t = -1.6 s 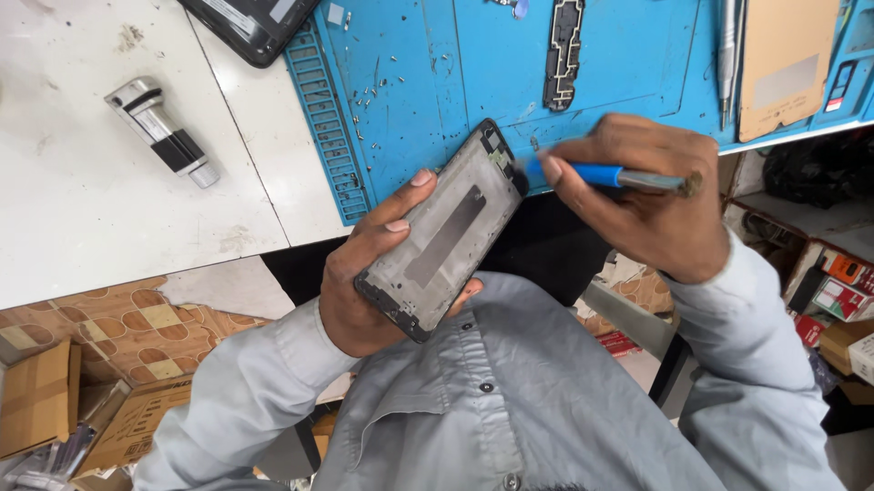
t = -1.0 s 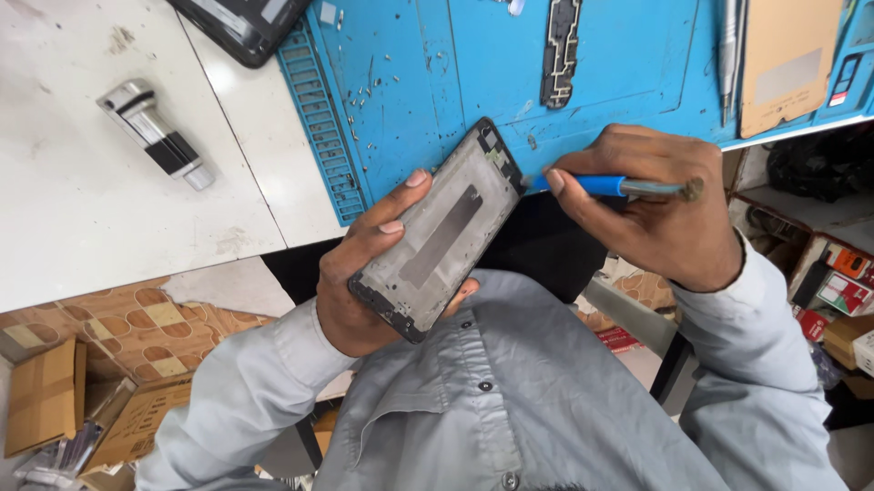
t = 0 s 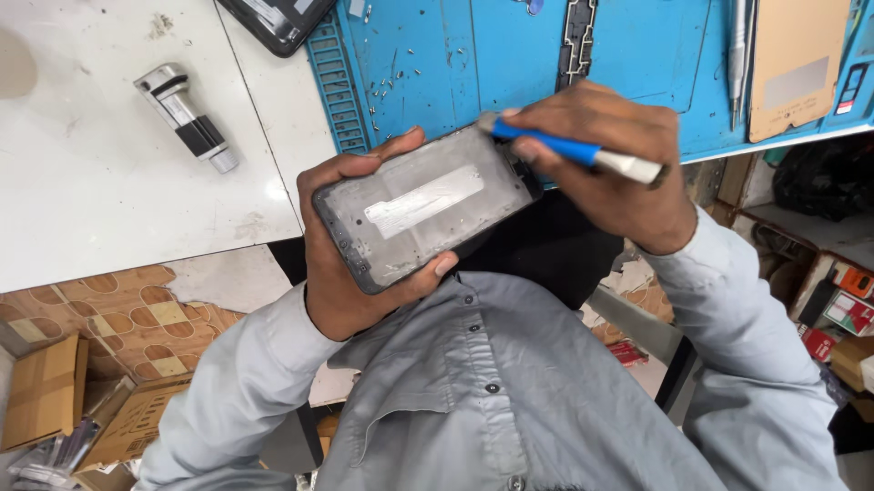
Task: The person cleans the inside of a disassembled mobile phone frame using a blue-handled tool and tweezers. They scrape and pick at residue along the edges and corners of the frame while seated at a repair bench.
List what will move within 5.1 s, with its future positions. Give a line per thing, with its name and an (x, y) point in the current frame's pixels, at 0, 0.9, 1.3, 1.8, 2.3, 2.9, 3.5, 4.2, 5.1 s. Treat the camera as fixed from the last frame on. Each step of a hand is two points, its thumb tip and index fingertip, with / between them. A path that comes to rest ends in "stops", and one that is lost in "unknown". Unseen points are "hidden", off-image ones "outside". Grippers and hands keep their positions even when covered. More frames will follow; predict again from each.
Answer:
grey phone frame: (426, 205) (408, 212) (443, 213) (443, 215) (441, 213) (442, 215) (456, 235) (483, 242) (480, 194)
blue-handled brush tool: (571, 149) (509, 164) (626, 173) (596, 192) (596, 180) (578, 145) (571, 170) (679, 186) (609, 214)
left hand: (451, 260)/(374, 178) (450, 262)/(372, 172) (481, 272)/(403, 220) (488, 276)/(407, 224) (487, 272)/(401, 216) (487, 271)/(400, 226) (498, 283)/(420, 243) (457, 245)/(461, 217) (489, 231)/(509, 199)
right hand: (519, 152)/(519, 126) (459, 163)/(454, 134) (589, 155)/(590, 136) (548, 169)/(555, 151) (535, 147)/(531, 127) (512, 134)/(508, 113) (525, 157)/(527, 146) (630, 164)/(622, 163) (572, 207)/(574, 176)

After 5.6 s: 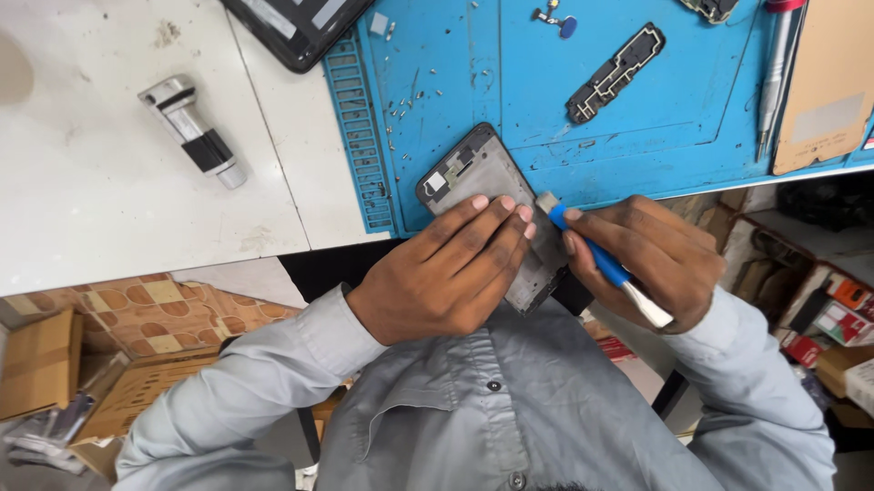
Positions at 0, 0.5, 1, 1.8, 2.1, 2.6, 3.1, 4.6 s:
grey phone frame: (494, 215) (498, 225) (500, 233) (496, 239) (498, 241) (491, 215) (489, 213) (490, 226)
blue-handled brush tool: (604, 261) (595, 252) (579, 237) (621, 281) (599, 286) (618, 276) (619, 279) (574, 195)
left hand: (504, 257)/(520, 225) (504, 264)/(511, 242) (500, 271)/(508, 247) (500, 272)/(513, 241) (505, 273)/(515, 243) (503, 247)/(515, 220) (502, 248)/(514, 222) (497, 262)/(496, 242)
right hand: (572, 227)/(573, 210) (550, 207)/(543, 187) (531, 194)/(522, 177) (572, 243)/(568, 236) (578, 258)/(571, 245) (591, 253)/(585, 237) (582, 258)/(578, 240) (532, 187)/(532, 173)

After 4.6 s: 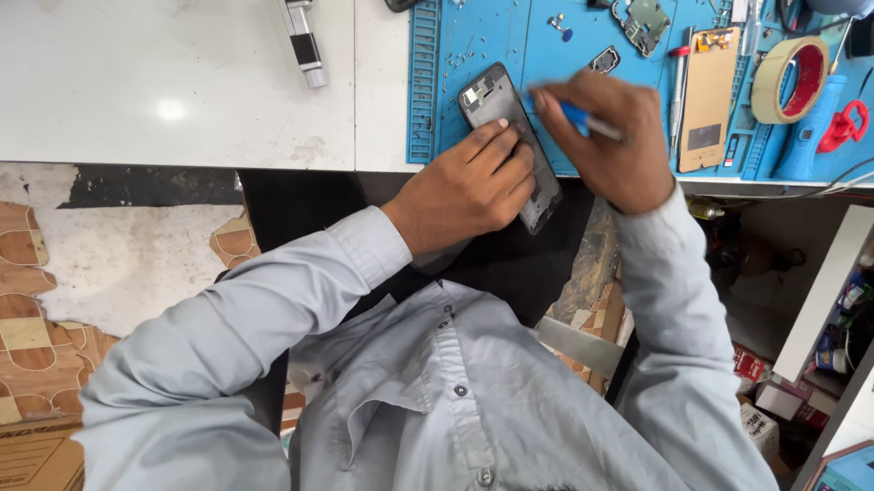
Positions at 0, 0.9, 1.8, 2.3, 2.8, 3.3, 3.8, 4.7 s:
grey phone frame: (511, 147) (490, 157) (468, 148) (466, 155) (472, 158) (476, 155) (470, 145) (470, 144)
blue-handled brush tool: (576, 116) (636, 203) (582, 191) (587, 184) (577, 178) (588, 188) (601, 173) (600, 163)
left hand: (513, 179)/(513, 162) (511, 197)/(535, 170) (501, 171)/(526, 131) (499, 174)/(524, 135) (505, 172)/(520, 133) (503, 171)/(522, 132) (500, 169)/(522, 132) (504, 168)/(529, 132)
right hand: (548, 109)/(546, 103) (608, 189)/(605, 171) (558, 173)/(573, 157) (568, 164)/(577, 141) (563, 165)/(568, 139) (563, 159)/(565, 140) (560, 154)/(564, 133) (553, 146)/(556, 131)

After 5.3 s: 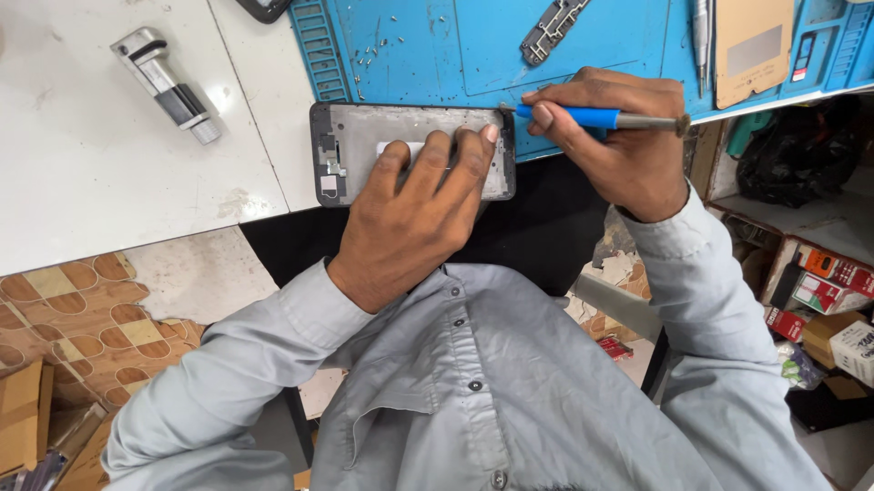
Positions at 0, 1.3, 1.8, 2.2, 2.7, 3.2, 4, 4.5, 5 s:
grey phone frame: (412, 153) (413, 156) (413, 157) (414, 157) (414, 158) (415, 164) (457, 164) (440, 159) (407, 163)
blue-handled brush tool: (595, 117) (589, 123) (571, 117) (591, 116) (617, 116) (585, 159) (653, 48) stops
metal tweezers: hidden hidden hidden hidden hidden hidden (704, 16) (731, 42) (607, 107)
left hand: (462, 169)/(481, 123) (463, 167)/(479, 124) (462, 171)/(479, 124) (460, 170)/(480, 125) (460, 170)/(482, 125) (461, 168)/(483, 125) (477, 200)/(508, 170) (470, 194)/(500, 161) (450, 182)/(473, 128)
right hand: (534, 105)/(533, 103) (518, 116)/(515, 98) (530, 109)/(524, 100) (527, 108)/(522, 102) (561, 103)/(554, 95) (528, 124)/(527, 112) (709, 26)/(722, 27) (741, 15)/(730, 13) (588, 120)/(624, 110)

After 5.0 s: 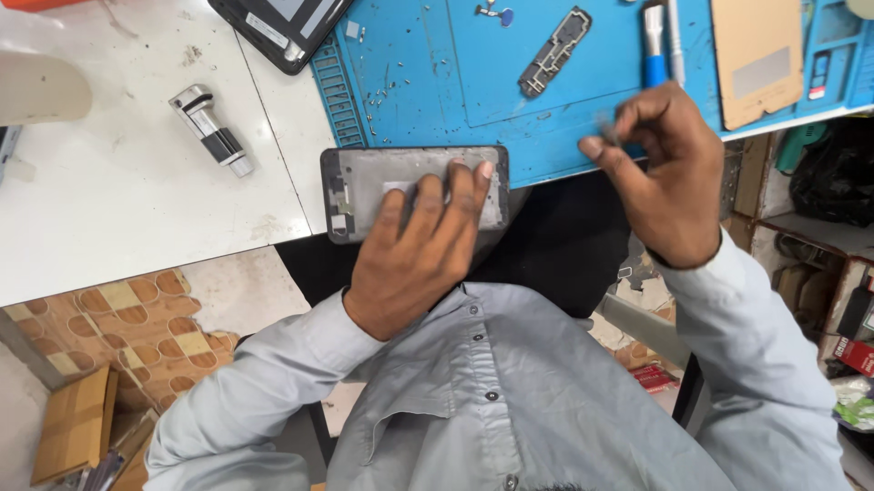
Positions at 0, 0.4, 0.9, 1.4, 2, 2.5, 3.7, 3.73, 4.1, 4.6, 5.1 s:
grey phone frame: (414, 192) (417, 195) (422, 206) (423, 207) (421, 206) (421, 199) (418, 157) (419, 157) (417, 153) (422, 165) (422, 156)
metal tweezers: (609, 134) (657, 188) (600, 217) (582, 227) (558, 213) (597, 182) (513, 139) (505, 136) (458, 117) (614, 184) (478, 101)
right hand: (591, 146)/(627, 137) (614, 171)/(656, 161) (557, 192)/(559, 176) (547, 197)/(547, 183) (530, 182)/(529, 164) (543, 176)/(543, 154) (459, 132)/(443, 107) (450, 127)/(433, 103) (406, 113)/(386, 90) (553, 174)/(544, 152) (423, 108)/(409, 87)

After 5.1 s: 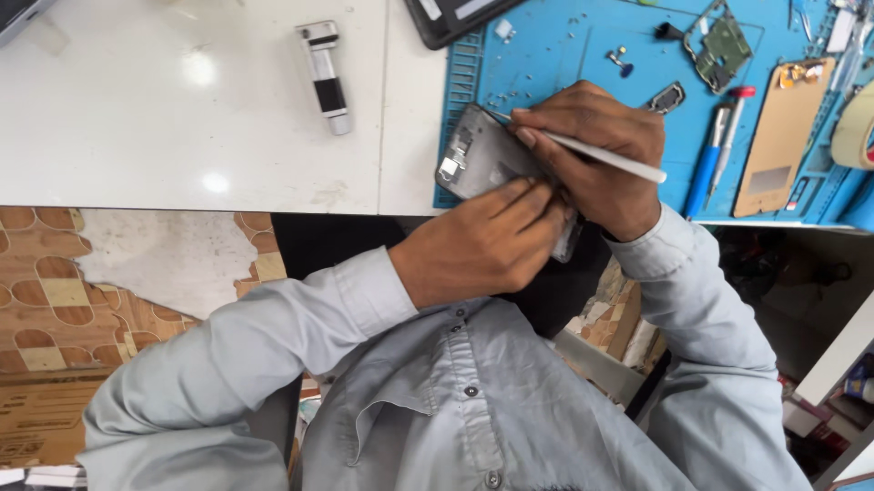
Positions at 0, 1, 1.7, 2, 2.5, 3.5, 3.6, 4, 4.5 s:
metal tweezers: (583, 147) (578, 145) (662, 252) (654, 243) (573, 149) (584, 120) (579, 133) (582, 128) (581, 136)
left hand: (535, 237)/(553, 203) (539, 235)/(552, 207) (529, 241)/(558, 211) (534, 240)/(560, 210) (542, 237)/(552, 210) (541, 238)/(558, 206) (543, 235)/(557, 207) (545, 235)/(559, 206) (544, 241)/(546, 222)
right hand: (523, 135)/(524, 114) (504, 131)/(505, 111) (610, 227)/(616, 212) (593, 208)/(600, 196) (505, 131)/(506, 113) (504, 125)/(502, 104) (505, 133)/(499, 114) (506, 117)/(507, 101) (512, 123)/(515, 110)

